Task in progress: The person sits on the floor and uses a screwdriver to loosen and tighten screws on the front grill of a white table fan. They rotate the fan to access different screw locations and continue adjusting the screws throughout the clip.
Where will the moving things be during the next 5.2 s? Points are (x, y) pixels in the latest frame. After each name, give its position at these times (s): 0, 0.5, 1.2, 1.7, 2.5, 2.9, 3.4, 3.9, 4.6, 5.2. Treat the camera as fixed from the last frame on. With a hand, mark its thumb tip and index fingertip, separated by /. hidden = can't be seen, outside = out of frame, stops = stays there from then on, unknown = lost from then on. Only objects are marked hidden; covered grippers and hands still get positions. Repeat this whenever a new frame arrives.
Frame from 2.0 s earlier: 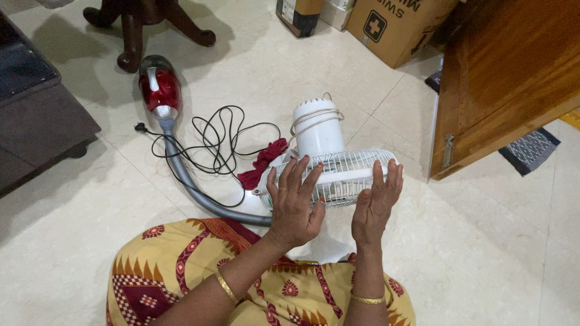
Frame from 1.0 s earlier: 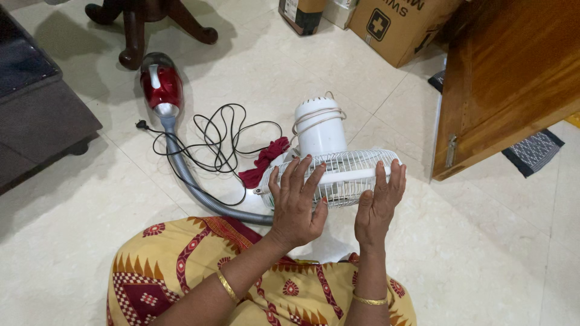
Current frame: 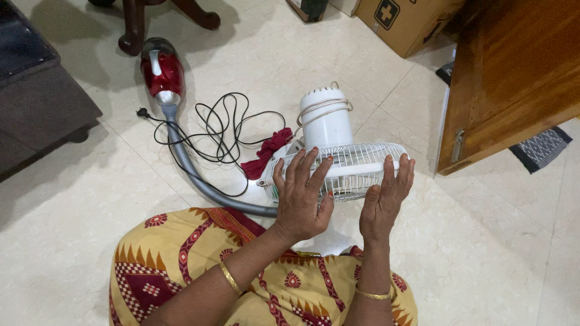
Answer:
white table fan: (333, 154) (333, 154) (333, 154) (333, 154) (333, 154) (324, 149) (321, 143) (331, 147) (340, 150) (339, 151)
yellow-handled screwdriver: (305, 254) (305, 254) (305, 249) (304, 247) (304, 242) (269, 187) (267, 173) (272, 170) (268, 172) (269, 174)
left hand: (328, 197)/(327, 158) (328, 195)/(329, 159) (272, 211)/(266, 190) (288, 284)/(290, 283) (277, 200)/(272, 189) (276, 184)/(275, 173) (277, 184)/(277, 177) (284, 188)/(283, 181) (285, 192)/(285, 184) (285, 193)/(286, 186)
right hand: (374, 185)/(387, 158) (374, 182)/(387, 157) (299, 246)/(301, 238) (307, 242)/(308, 238) (317, 248)/(316, 237) (308, 203)/(301, 184) (308, 196)/(298, 175) (319, 214)/(297, 171) (311, 195)/(296, 174) (313, 194)/(302, 181)

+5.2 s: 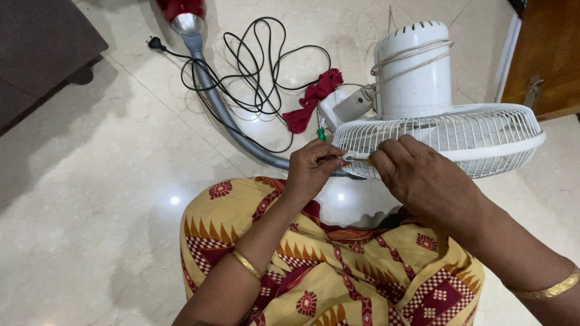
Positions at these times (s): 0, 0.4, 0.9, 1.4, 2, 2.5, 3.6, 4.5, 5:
yellow-handled screwdriver: (369, 161) (357, 165) (396, 162) (380, 168) (368, 159) (370, 163) (372, 162) (375, 169) (368, 168)
right hand: (398, 178)/(384, 159) (385, 180)/(379, 168) (421, 178)/(411, 152) (394, 184)/(390, 159) (379, 178)/(376, 153) (392, 177)/(377, 154) (397, 195)/(376, 153) (398, 187)/(384, 163) (397, 184)/(384, 168)

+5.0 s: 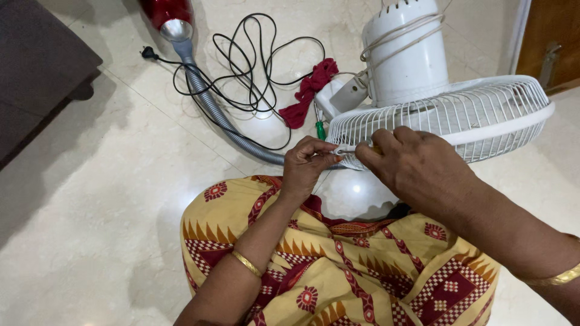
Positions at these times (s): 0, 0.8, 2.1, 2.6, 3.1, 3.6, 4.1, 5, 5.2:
white table fan: (422, 103) (411, 102) (404, 104) (414, 106) (417, 106) (415, 107) (413, 105) (407, 106) (404, 105)
right hand: (389, 165)/(374, 150) (378, 156)/(381, 148) (372, 168)/(372, 149) (387, 176)/(356, 152) (398, 177)/(376, 150) (379, 179)/(370, 148) (378, 175)/(366, 144) (371, 171)/(368, 146) (370, 169)/(373, 150)

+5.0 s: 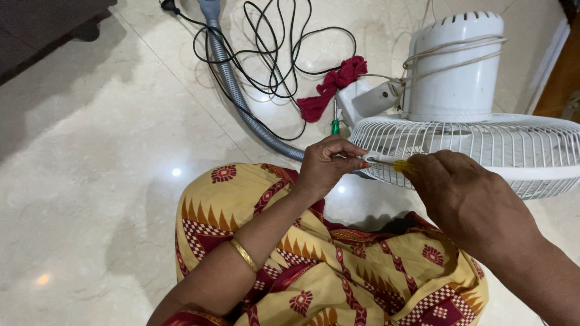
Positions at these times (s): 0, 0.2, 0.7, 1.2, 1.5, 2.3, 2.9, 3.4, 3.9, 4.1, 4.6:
white table fan: (458, 127) (454, 125) (446, 124) (441, 125) (440, 124) (444, 125) (448, 128) (452, 116) (453, 111) (454, 110) (457, 114)
yellow-handled screwdriver: (399, 166) (396, 164) (396, 163) (398, 165) (400, 165) (451, 175) (494, 168) (464, 164) (460, 167) (455, 166) (468, 170)
left hand: (362, 163)/(364, 155) (362, 162)/(362, 154) (362, 160)/(364, 152) (363, 160)/(363, 152) (363, 160)/(364, 153) (371, 170)/(367, 148) (382, 163)/(377, 148) (396, 158)/(392, 142) (394, 157)/(401, 143) (395, 156)/(397, 141) (396, 160)/(391, 148)
right hand: (412, 186)/(414, 159) (411, 184)/(418, 165) (431, 183)/(429, 159) (420, 187)/(432, 167) (429, 188)/(436, 168) (474, 195)/(490, 183) (509, 187)/(519, 170) (483, 183)/(493, 161) (472, 184)/(482, 162) (469, 184)/(478, 161) (483, 188)/(494, 170)

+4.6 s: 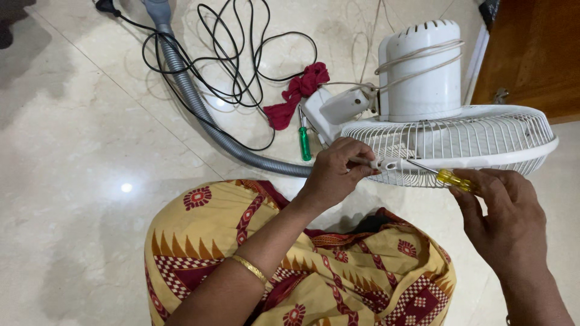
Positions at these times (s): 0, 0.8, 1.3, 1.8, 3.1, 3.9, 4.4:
white table fan: (430, 123) (441, 133) (438, 133) (419, 137) (431, 140) stops
yellow-handled screwdriver: (442, 176) (567, 147) (520, 209) (413, 203) (398, 195) (394, 189) (392, 187)
left hand: (375, 170)/(370, 157) (364, 192)/(361, 173) (367, 193)/(363, 176) (365, 186)/(368, 167) (353, 182)/(360, 169) (348, 185)/(355, 171) (347, 185)/(353, 173)
right hand: (457, 192)/(466, 175) (565, 160)/(559, 154) (516, 221)/(512, 217) (424, 216)/(431, 209) (410, 218)/(413, 191) (421, 221)/(409, 182) (417, 205)/(413, 182)

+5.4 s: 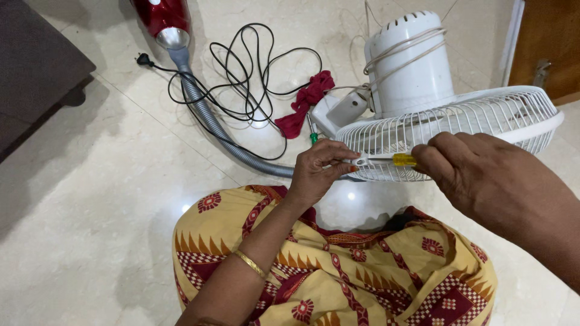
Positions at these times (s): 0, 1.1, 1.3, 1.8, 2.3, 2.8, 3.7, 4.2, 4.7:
white table fan: (428, 110) (439, 108) (439, 108) (439, 108) (439, 108) (435, 109) (433, 114) (431, 112) (443, 119)
yellow-handled screwdriver: (398, 160) (388, 161) (389, 161) (389, 162) (389, 163) (388, 160) outside hidden hidden
left hand: (353, 168)/(357, 156) (352, 168)/(356, 155) (352, 168)/(355, 155) (352, 168)/(355, 156) (353, 168)/(355, 155) (353, 167)/(356, 156) (351, 172)/(351, 131) (352, 124)/(349, 102) (388, 108)/(386, 80)
right hand: (449, 178)/(433, 152) (420, 182)/(421, 154) (418, 181)/(422, 154) (418, 181)/(420, 157) (424, 178)/(425, 164) (414, 175)/(419, 155) outside (493, 123)/(481, 113) (465, 138)/(450, 131)

